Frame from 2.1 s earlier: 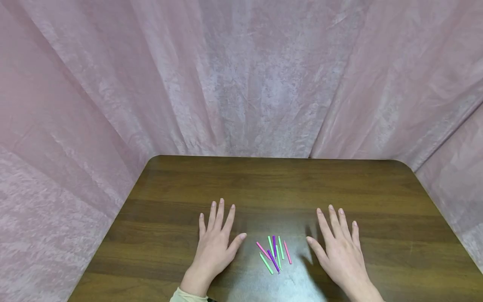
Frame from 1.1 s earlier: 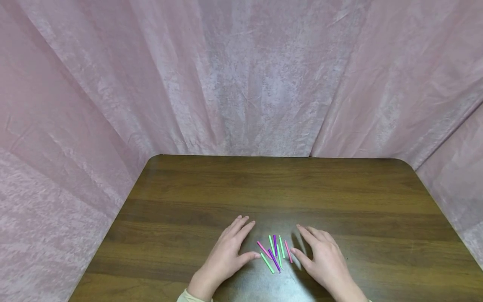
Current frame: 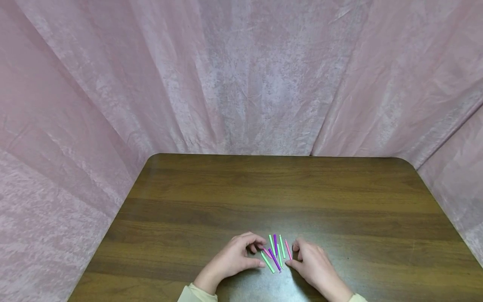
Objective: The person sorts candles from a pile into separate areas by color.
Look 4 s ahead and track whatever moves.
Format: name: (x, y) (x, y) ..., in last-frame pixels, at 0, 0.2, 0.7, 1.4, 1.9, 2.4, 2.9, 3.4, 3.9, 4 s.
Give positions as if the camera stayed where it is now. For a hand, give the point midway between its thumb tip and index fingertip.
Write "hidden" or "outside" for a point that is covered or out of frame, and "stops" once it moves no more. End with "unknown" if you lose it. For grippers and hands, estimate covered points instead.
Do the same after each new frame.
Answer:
pink candle: (289, 250) (289, 249) (287, 248) (286, 248) (286, 244) (285, 243) (284, 241) (280, 236) (277, 230) (277, 229)
right hand: (287, 256) (287, 257) (289, 256) (293, 255) (293, 251) (289, 245) (288, 242) (286, 235) (283, 230) (283, 228)

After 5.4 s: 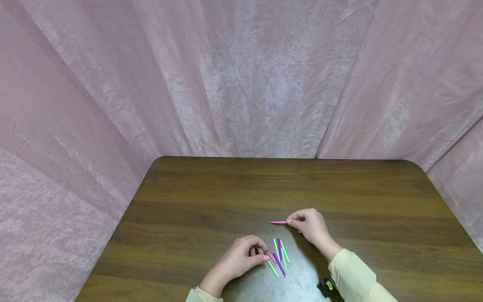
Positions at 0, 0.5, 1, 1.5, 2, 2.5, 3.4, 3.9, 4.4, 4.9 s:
left hand: (266, 254) (264, 252) (262, 246) (262, 247) (261, 247) (260, 248) (259, 248) (259, 249) (257, 245) (258, 243)

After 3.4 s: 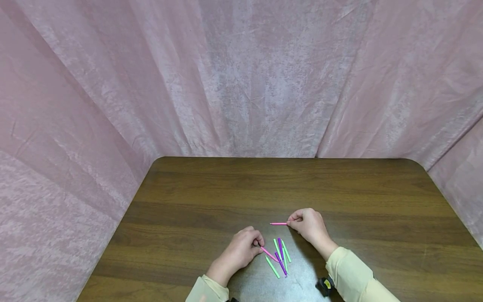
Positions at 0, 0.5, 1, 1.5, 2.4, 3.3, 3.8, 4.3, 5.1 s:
pink candle: (269, 254) (270, 252) (269, 249) (269, 246) (271, 239) (277, 231) (280, 225) (281, 221) (284, 219)
left hand: (260, 248) (259, 250) (258, 245) (259, 243) (260, 237) (265, 229) (268, 224) (269, 220) (272, 218)
right hand: (286, 222) (286, 222) (287, 223) (288, 226) (291, 238) (293, 247) stops

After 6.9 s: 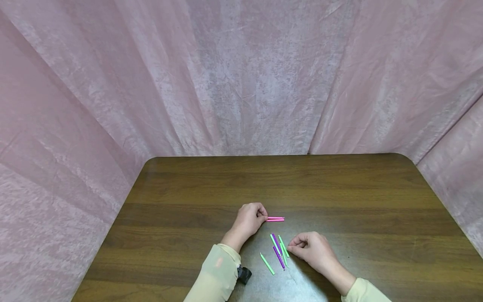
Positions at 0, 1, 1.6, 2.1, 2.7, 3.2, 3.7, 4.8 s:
left hand: (264, 216) (264, 216) (267, 217) (265, 221) (264, 226) (263, 229) (263, 236) (262, 240)

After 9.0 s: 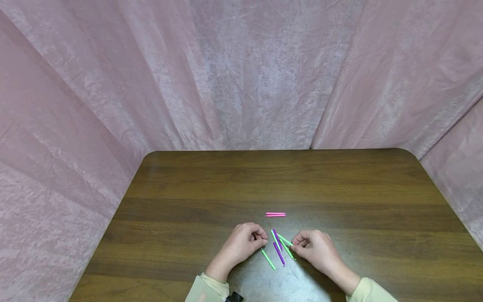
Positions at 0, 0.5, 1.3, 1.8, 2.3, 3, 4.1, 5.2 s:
green candle: (285, 241) (285, 240) (287, 240) (291, 237) (294, 233) (297, 228) (301, 225) (301, 226)
left hand: (263, 241) (264, 241) (264, 243) (264, 246) (264, 249) stops
right hand: (291, 246) (290, 244) (293, 240) (297, 236) (301, 233) (304, 228) (307, 225) (307, 225)

